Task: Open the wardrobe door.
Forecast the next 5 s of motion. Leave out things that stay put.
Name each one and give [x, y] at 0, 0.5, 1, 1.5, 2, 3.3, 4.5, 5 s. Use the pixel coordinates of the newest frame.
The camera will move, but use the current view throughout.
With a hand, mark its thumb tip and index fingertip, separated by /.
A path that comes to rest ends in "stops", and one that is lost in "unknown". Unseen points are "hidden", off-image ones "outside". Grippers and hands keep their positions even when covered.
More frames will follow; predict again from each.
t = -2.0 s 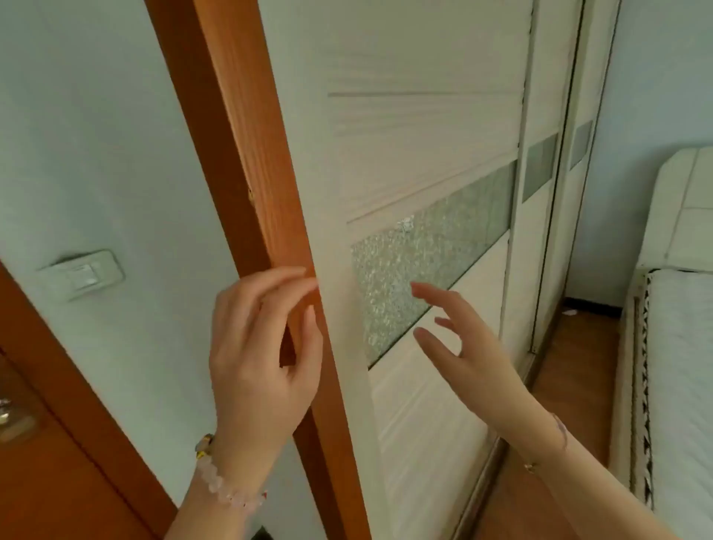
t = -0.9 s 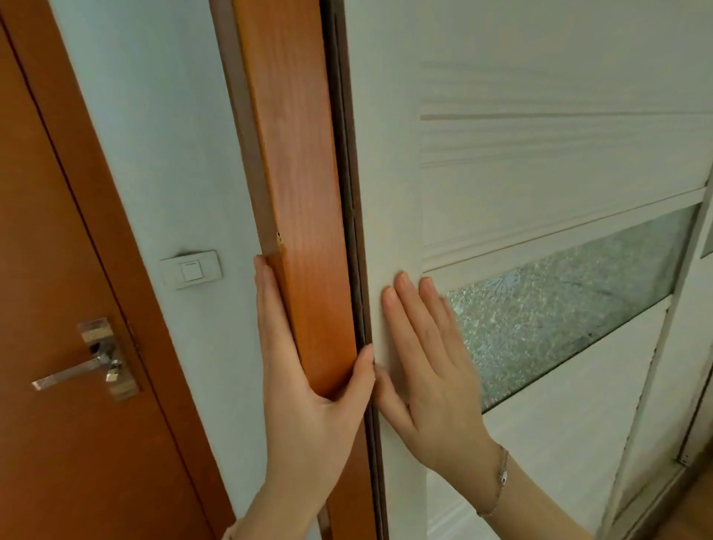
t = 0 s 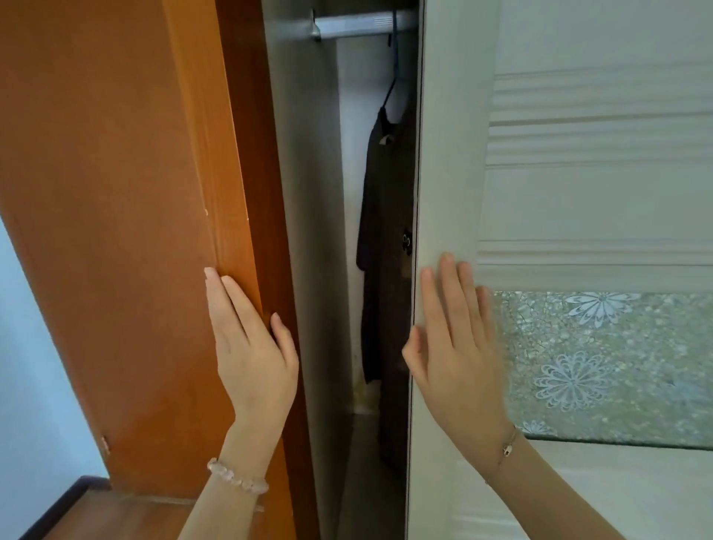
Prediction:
white sliding wardrobe door: [602, 334] [699, 353] outside outside outside outside outside outside
left hand: [271, 308]/[225, 270] [271, 313]/[227, 275] [270, 320]/[242, 278] [277, 326]/[251, 277] [272, 328]/[250, 278] outside outside outside
right hand: [423, 317]/[435, 266] [494, 316]/[505, 265] [563, 319]/[577, 266] [615, 319]/[632, 265] outside outside outside outside

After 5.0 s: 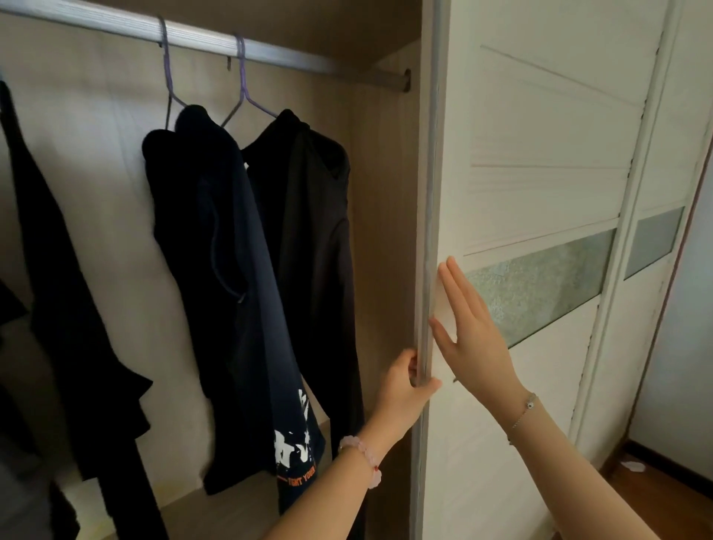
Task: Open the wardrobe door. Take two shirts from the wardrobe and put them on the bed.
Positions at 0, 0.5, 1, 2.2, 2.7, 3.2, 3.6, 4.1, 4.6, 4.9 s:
white sliding wardrobe door: [540, 287] [423, 383] stops
gray-brown T-shirt on blue hanger: [17, 445] [17, 445] [17, 445] outside outside outside outside outside outside outside
black Li-Ning T-shirt on blue hanger: [78, 334] [78, 334] [78, 334] [82, 289] [201, 433] [276, 536] outside outside hidden hidden
left hand: [443, 376]/[429, 352] [285, 403]/[289, 368] outside outside outside outside outside outside unknown
right hand: [430, 316]/[440, 263] [285, 320]/[265, 304] outside/[24, 92] [27, 59]/outside [173, 318]/[138, 315] [237, 449]/[225, 429] outside/[200, 474] unknown

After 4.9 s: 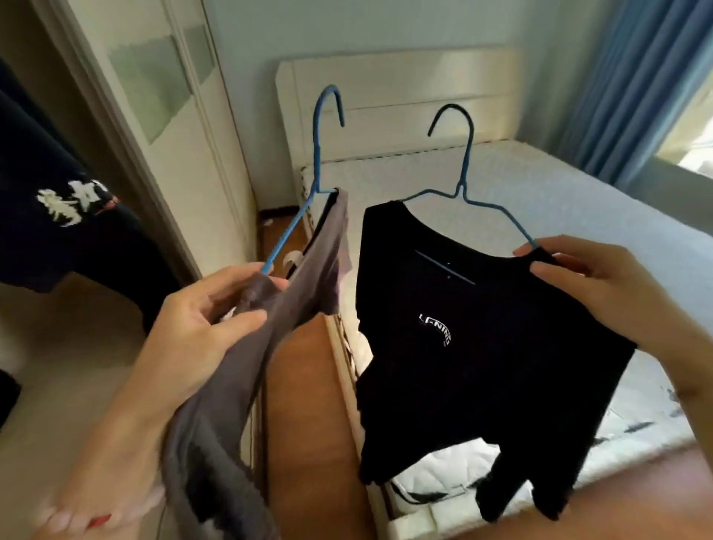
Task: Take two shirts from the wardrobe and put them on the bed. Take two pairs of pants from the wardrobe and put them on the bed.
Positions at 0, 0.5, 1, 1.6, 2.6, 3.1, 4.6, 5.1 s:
gray-brown T-shirt on blue hanger: [234, 390] [476, 398] [567, 380] [486, 347] [439, 364] [461, 342] [432, 326] [432, 326]
black Li-Ning T-shirt on blue hanger: [479, 362] outside outside [663, 315] [575, 334] [568, 342] [568, 342] hidden
left hand: [267, 313]/[287, 281] outside/[624, 298] outside/[680, 263] [488, 259]/[487, 252] [421, 294]/[414, 290] [449, 271]/[444, 270] unknown
right hand: [519, 264]/[499, 256] outside outside [689, 245]/[682, 242] [562, 281]/[557, 278] [590, 252]/[584, 252] [590, 525]/[598, 534] [512, 531]/[518, 539]

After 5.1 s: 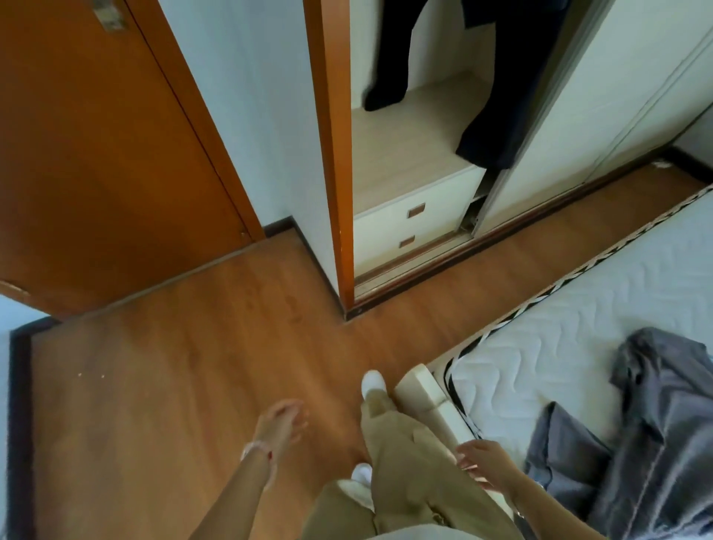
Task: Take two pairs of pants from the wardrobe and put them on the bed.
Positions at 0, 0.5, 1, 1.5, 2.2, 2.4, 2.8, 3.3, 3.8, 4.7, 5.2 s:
navy printed shorts on purple hanger: hidden outside outside outside outside outside outside outside outside [377, 53] [453, 207]
black drawstring pants on purple hanger: [507, 95] [507, 95] [507, 95] [507, 95] [507, 95] [507, 95] outside outside outside [496, 23] [417, 120]

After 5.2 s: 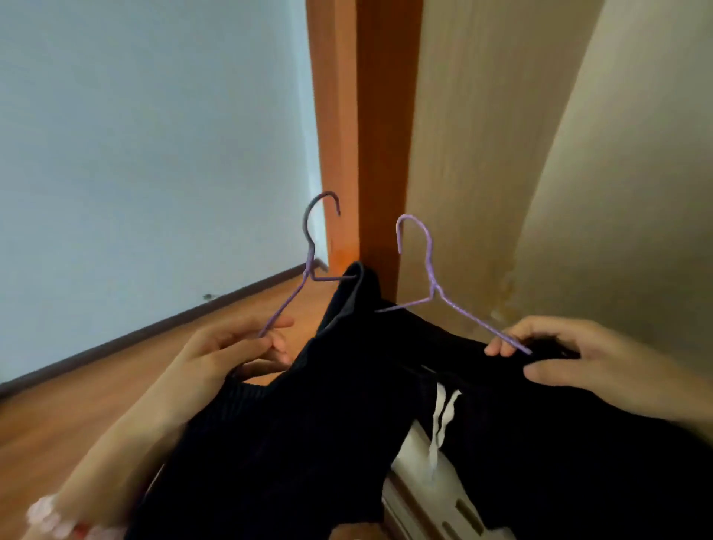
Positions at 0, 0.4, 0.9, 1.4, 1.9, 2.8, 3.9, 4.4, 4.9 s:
navy printed shorts on purple hanger: [284, 434] [83, 529] outside outside outside outside hidden hidden hidden
black drawstring pants on purple hanger: [557, 445] [378, 375] [210, 310] [65, 298] outside outside hidden hidden hidden
left hand: [290, 336]/[305, 331] [34, 385]/[60, 353] outside outside outside unknown
right hand: [519, 372]/[496, 355] [318, 303]/[288, 297] [125, 251]/[101, 247] outside outside unknown

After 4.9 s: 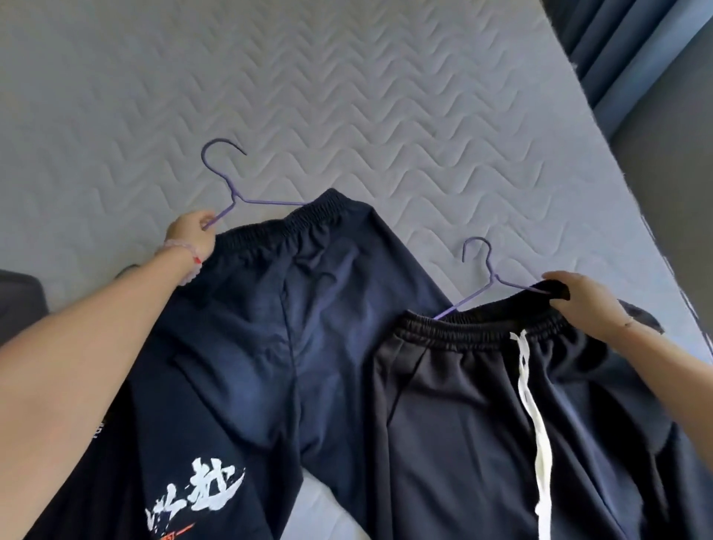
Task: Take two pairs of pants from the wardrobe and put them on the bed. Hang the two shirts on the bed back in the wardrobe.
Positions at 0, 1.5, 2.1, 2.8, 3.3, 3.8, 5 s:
gray-brown T-shirt on blue hanger: [20, 303] [20, 303] [20, 303] [20, 303] [20, 303] [20, 303] outside
black Li-Ning T-shirt on blue hanger: [95, 490] [95, 490] [95, 490] [95, 490] [95, 490] [95, 490] outside
navy printed shorts on purple hanger: [278, 351] [285, 333] stops
black drawstring pants on purple hanger: [535, 429] [517, 384] stops
left hand: [212, 228]/[214, 216] outside outside unknown
right hand: [556, 306]/[545, 281] outside outside outside outside [72, 333]/[110, 322] outside

